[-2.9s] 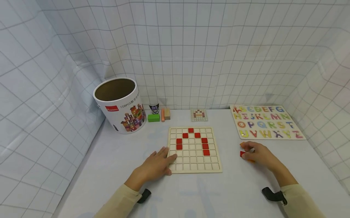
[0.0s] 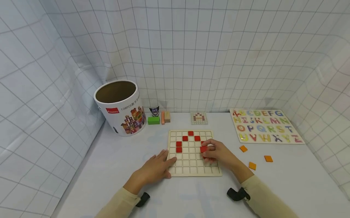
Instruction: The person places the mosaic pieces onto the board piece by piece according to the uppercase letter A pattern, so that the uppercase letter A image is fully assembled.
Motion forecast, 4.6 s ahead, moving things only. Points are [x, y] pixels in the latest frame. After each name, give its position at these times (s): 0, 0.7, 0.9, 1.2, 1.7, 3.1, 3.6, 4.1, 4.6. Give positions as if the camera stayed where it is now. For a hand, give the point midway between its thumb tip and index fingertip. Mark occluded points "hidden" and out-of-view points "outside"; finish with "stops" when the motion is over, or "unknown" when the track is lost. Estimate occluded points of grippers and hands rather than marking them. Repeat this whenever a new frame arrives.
red square mosaic tile: [203, 149] [179, 155] stops
orange square mosaic tile: [269, 159] [269, 159] [269, 159] [269, 159] hidden [268, 153] [222, 144] [188, 147] [186, 149]
right hand: [196, 150] [173, 156] [173, 156] [173, 156] [227, 143] [261, 153] [216, 145] [183, 148] [180, 150]

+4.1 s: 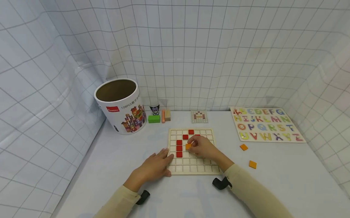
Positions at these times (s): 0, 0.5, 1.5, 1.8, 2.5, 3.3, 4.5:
orange square mosaic tile: [244, 147] [244, 147] [244, 147] [244, 147] [244, 149] [226, 141] [193, 147]
right hand: [183, 147] [181, 149] [239, 150] [239, 150] [238, 149] [219, 142] [185, 149]

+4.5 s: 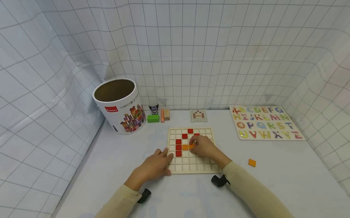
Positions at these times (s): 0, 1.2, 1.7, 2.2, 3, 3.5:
orange square mosaic tile: [252, 163] [252, 164] [251, 160] [226, 147] [199, 145] [198, 147]
right hand: [184, 148] [244, 164] [241, 160] [219, 148] [192, 147] [192, 148]

